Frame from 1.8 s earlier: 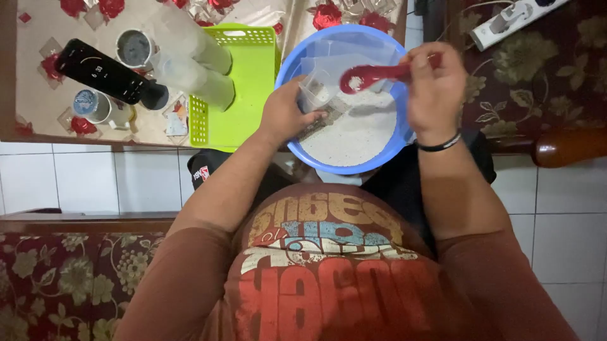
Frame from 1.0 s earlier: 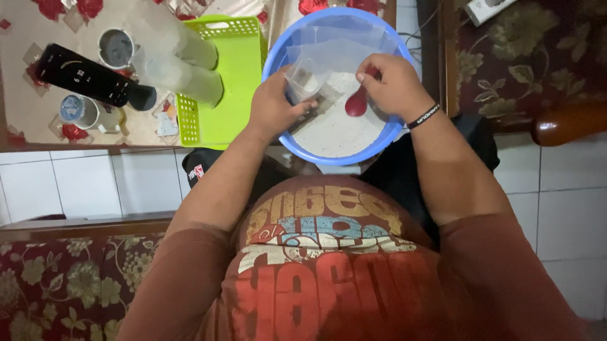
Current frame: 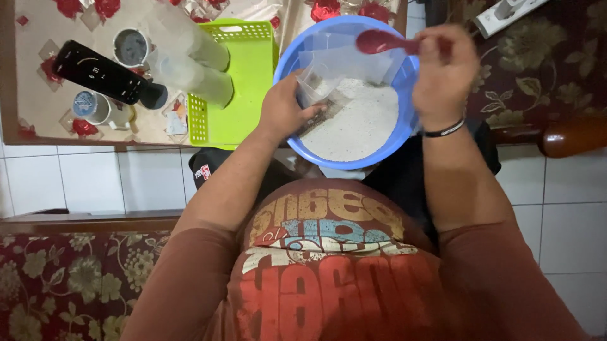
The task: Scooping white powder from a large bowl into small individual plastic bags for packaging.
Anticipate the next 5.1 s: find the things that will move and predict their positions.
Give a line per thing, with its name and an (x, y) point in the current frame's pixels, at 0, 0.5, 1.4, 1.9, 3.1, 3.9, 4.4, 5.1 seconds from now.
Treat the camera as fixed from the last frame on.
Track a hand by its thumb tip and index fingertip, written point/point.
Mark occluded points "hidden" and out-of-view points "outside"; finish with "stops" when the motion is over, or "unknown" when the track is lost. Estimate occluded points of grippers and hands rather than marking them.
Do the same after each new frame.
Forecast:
red plastic spoon: (400, 44) (382, 96) (369, 62) (369, 93) (386, 85) (388, 92) (381, 104) (380, 95)
left hand: (325, 107)/(308, 71) (326, 105)/(310, 72) (325, 108)/(308, 69) (326, 108)/(309, 72) (326, 105)/(309, 71) (326, 106)/(309, 71) (323, 103)/(307, 64) (319, 96)/(302, 72)
right hand: (430, 37)/(425, 36) (380, 77)/(378, 80) (391, 66)/(389, 55) (367, 85)/(364, 84) (390, 71)/(389, 70) (390, 72)/(391, 75) (382, 97)/(380, 98) (380, 88)/(382, 90)

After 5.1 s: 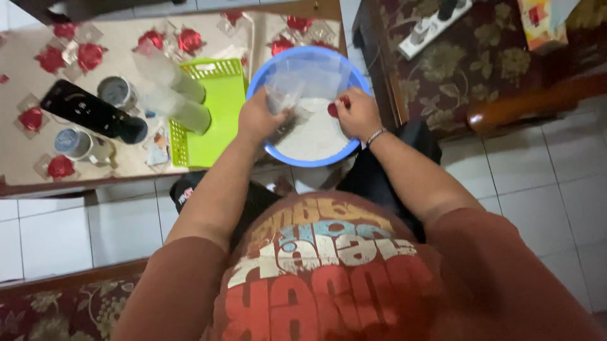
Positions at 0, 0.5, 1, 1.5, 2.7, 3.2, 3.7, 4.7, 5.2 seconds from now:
red plastic spoon: (338, 106) (339, 107) (337, 105) (311, 99) (313, 113) (347, 108) (341, 126) (352, 93) (343, 122)
small clear plastic bag: (285, 99) (286, 102) (279, 101) (279, 101) (270, 105) (288, 104) (291, 109) stops
left hand: (287, 111)/(271, 94) (292, 117)/(275, 90) (288, 110)/(272, 95) (293, 108)/(275, 95) (281, 108)/(263, 98) (296, 119)/(279, 93) (293, 122)/(283, 97) stops
right hand: (336, 100)/(338, 102) (338, 103)/(338, 104) (338, 102)/(338, 102) (313, 102)/(310, 101) (318, 110)/(316, 111) (353, 100)/(350, 99) (343, 116)/(341, 115) (362, 80)/(362, 84) (352, 108)/(349, 109)

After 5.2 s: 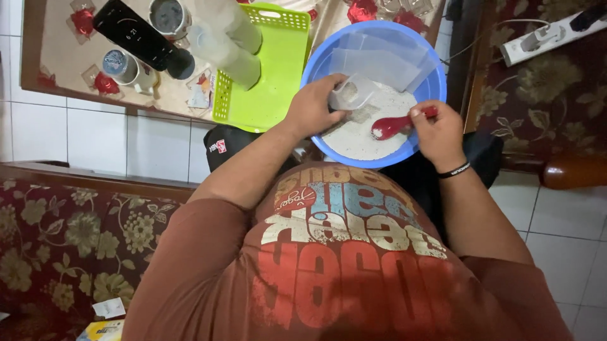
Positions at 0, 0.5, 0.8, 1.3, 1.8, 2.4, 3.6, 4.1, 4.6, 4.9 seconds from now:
red plastic spoon: (401, 123) (412, 84) (438, 82) (396, 130) (421, 106) (437, 89) (408, 83) (421, 100) (390, 127) (404, 98)
right hand: (417, 111)/(414, 110) (432, 78)/(428, 81) (462, 76)/(457, 78) (404, 119)/(404, 117) (447, 90)/(442, 93) (462, 80)/(458, 81) (428, 83)/(426, 80) (431, 95)/(431, 95) (393, 126)/(393, 127) (406, 101)/(405, 98)

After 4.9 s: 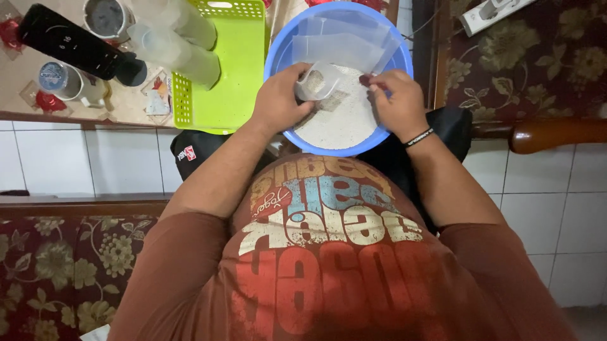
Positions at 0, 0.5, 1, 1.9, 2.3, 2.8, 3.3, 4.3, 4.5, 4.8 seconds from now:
red plastic spoon: (371, 82) (362, 109) (356, 105) (379, 73) (399, 67) (352, 95) (374, 96) (380, 79) (362, 81) (347, 106)
right hand: (374, 85)/(372, 82) (367, 107)/(366, 109) (358, 115)/(356, 114) (401, 69)/(397, 69) (416, 65)/(414, 64) (354, 106)/(352, 106) (388, 86)/(385, 84) (388, 73)/(386, 74) (367, 85)/(364, 80) (352, 113)/(350, 117)

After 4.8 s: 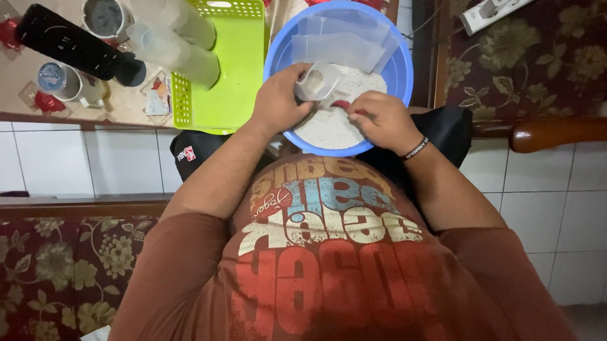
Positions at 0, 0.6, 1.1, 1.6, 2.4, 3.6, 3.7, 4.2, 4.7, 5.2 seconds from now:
red plastic spoon: (347, 106) (396, 76) (396, 64) (351, 106) (394, 74) (340, 110) (342, 109) (394, 81) (377, 68) (359, 91)
right hand: (352, 113)/(350, 117) (422, 65)/(415, 67) (407, 63)/(406, 63) (348, 124)/(347, 123) (420, 63)/(417, 63) (342, 127)/(337, 127) (346, 119)/(344, 118) (415, 66)/(413, 68) (394, 75)/(391, 71) (360, 105)/(356, 99)

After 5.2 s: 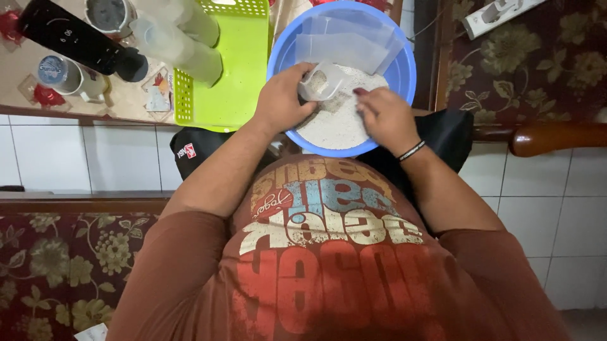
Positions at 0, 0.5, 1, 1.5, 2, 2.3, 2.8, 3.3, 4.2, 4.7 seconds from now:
red plastic spoon: (361, 93) (368, 107) (383, 76) (387, 78) (344, 103) (368, 113) (397, 79) (400, 58) (367, 108) (388, 76)
right hand: (362, 106)/(358, 100) (382, 96)/(380, 97) (407, 75)/(403, 74) (396, 75)/(394, 74) (352, 114)/(347, 113) (374, 116)/(370, 116) (422, 66)/(415, 69) (417, 64)/(412, 61) (378, 97)/(376, 97) (410, 69)/(405, 69)

